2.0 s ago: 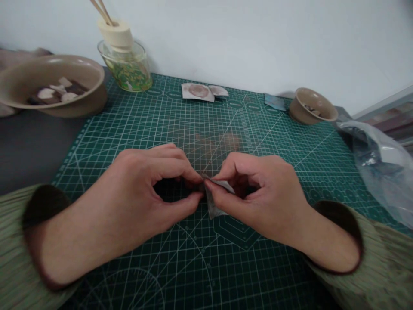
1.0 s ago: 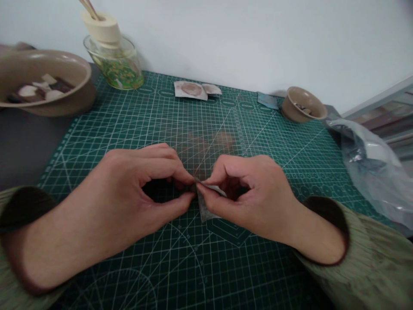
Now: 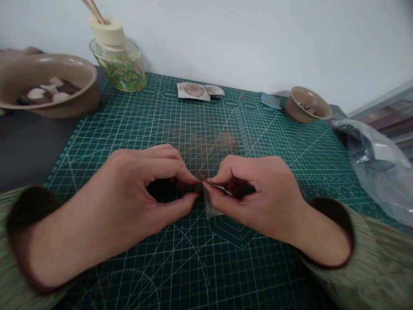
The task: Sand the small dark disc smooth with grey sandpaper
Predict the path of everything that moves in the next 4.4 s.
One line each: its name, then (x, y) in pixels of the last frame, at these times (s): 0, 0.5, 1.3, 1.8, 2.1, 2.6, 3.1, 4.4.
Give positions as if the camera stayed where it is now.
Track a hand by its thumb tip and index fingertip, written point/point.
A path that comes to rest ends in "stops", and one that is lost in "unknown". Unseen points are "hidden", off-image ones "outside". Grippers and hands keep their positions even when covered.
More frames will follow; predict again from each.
grey sandpaper piece: (212, 201) (210, 201) (214, 201) (214, 196) (219, 204) (220, 199) (215, 196) (219, 196)
left hand: (190, 187)/(197, 197) (188, 188)/(194, 198) (189, 188)/(193, 200) (187, 186)/(190, 200) (190, 183)/(192, 199) (189, 185)/(193, 199) (187, 184)/(191, 197) (184, 186)/(189, 201)
right hand: (209, 186)/(222, 199) (207, 188)/(223, 198) (204, 187)/(223, 196) (204, 187)/(226, 194) (203, 191)/(228, 200) (202, 191)/(228, 197) (201, 193)/(228, 194) (186, 199)/(224, 191)

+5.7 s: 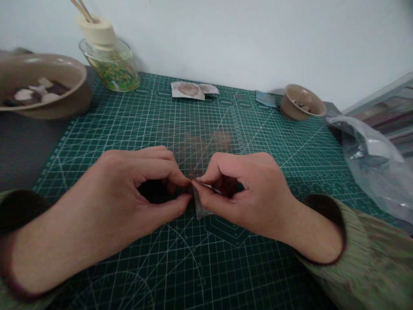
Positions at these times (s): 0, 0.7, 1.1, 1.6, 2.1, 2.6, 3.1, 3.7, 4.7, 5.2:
grey sandpaper piece: (202, 201) (208, 199) (212, 196) (210, 196) (214, 201) (217, 200) (212, 196) (230, 179) (205, 207) (208, 210)
right hand: (198, 189)/(217, 199) (200, 186)/(219, 197) (202, 185)/(223, 196) (197, 189)/(221, 193) (199, 192)/(222, 194) (197, 188)/(222, 192) (194, 192)/(221, 193) (189, 173)/(236, 176) (203, 188)/(215, 203) (202, 189)/(215, 204)

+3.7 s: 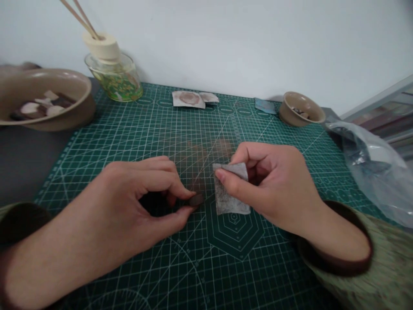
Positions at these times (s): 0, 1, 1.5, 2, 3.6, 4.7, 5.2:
grey sandpaper piece: (231, 189) (203, 218) (207, 221) (206, 217) (211, 215) (210, 209) (222, 214)
right hand: (190, 183)/(237, 185) (204, 197)/(216, 214) (203, 198)/(217, 214) (207, 196)/(219, 211) (199, 193)/(216, 209) (198, 185)/(212, 207) (203, 194)/(231, 208)

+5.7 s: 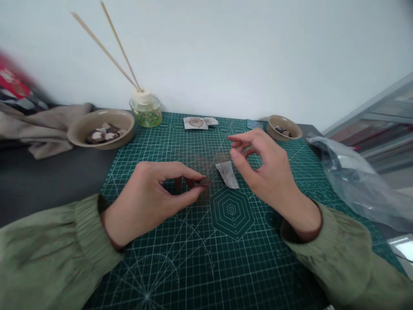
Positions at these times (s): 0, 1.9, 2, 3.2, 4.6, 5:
small dark disc: (204, 183) (206, 187) (207, 187) (202, 197) (199, 199) (206, 195)
left hand: (199, 184)/(205, 185) (207, 199)/(210, 183) (208, 204)/(212, 186) (208, 213)/(199, 195) (212, 225)/(197, 205) (210, 212)/(202, 197)
right hand: (229, 151)/(225, 144) (208, 187)/(205, 187) (208, 188)/(206, 190) (201, 204)/(204, 194) (202, 203)/(200, 197) (202, 203)/(207, 195)

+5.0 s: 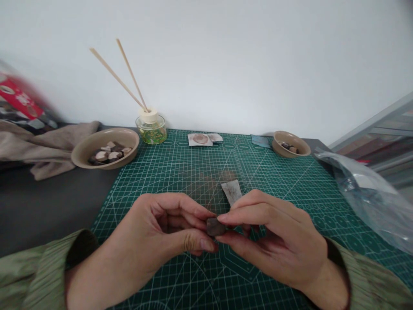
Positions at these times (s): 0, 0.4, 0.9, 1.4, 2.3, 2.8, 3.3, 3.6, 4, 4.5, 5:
small dark disc: (215, 226) (216, 226) (215, 222) (217, 223) (217, 217) (214, 221) (213, 215) (215, 217) (214, 218) (214, 220) (214, 224)
left hand: (220, 248)/(211, 228) (223, 262)/(215, 226) (219, 242)/(214, 221) (220, 242)/(216, 221) (216, 237)/(214, 220) (217, 236)/(214, 218) (216, 229)/(209, 215) (218, 236)/(220, 219) (219, 232)/(222, 219) (217, 237)/(224, 216) (218, 231)/(237, 215)
right hand: (211, 236)/(217, 227) (213, 233)/(218, 228) (213, 228)/(216, 224) (210, 228)/(220, 219) (214, 225)/(216, 214) (220, 216)/(214, 218) (216, 221)/(214, 218) (211, 224)/(218, 220) (212, 225)/(219, 220) (214, 223)/(220, 224) (217, 220)/(220, 227)

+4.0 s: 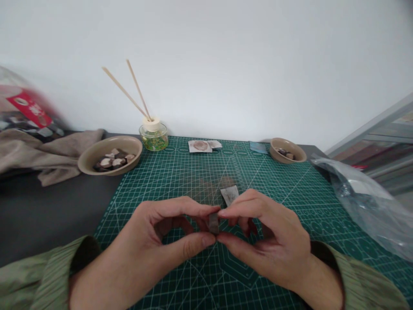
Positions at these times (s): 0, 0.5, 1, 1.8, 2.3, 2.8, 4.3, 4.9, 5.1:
small dark disc: (214, 223) (214, 225) (214, 229) (212, 225) (203, 214) (201, 207) (206, 217) (205, 221) (204, 221)
grey sandpaper piece: (230, 195) (230, 195) (230, 195) (230, 195) (230, 195) (245, 202) (225, 224) (223, 226) (221, 228)
left hand: (219, 236)/(221, 224) (217, 241)/(223, 220) (217, 235)/(235, 219) (212, 236)/(224, 231) (198, 214)/(210, 214) (203, 211)/(206, 205) (200, 220)/(203, 220) (198, 223)/(200, 226) (196, 224)/(197, 229)
right hand: (212, 229)/(219, 225) (214, 227)/(220, 229) (217, 225)/(220, 231) (211, 226)/(222, 233) (233, 183)/(227, 181) (228, 195)/(234, 194) (209, 214)/(226, 225) (198, 219)/(222, 223) (205, 216)/(223, 227)

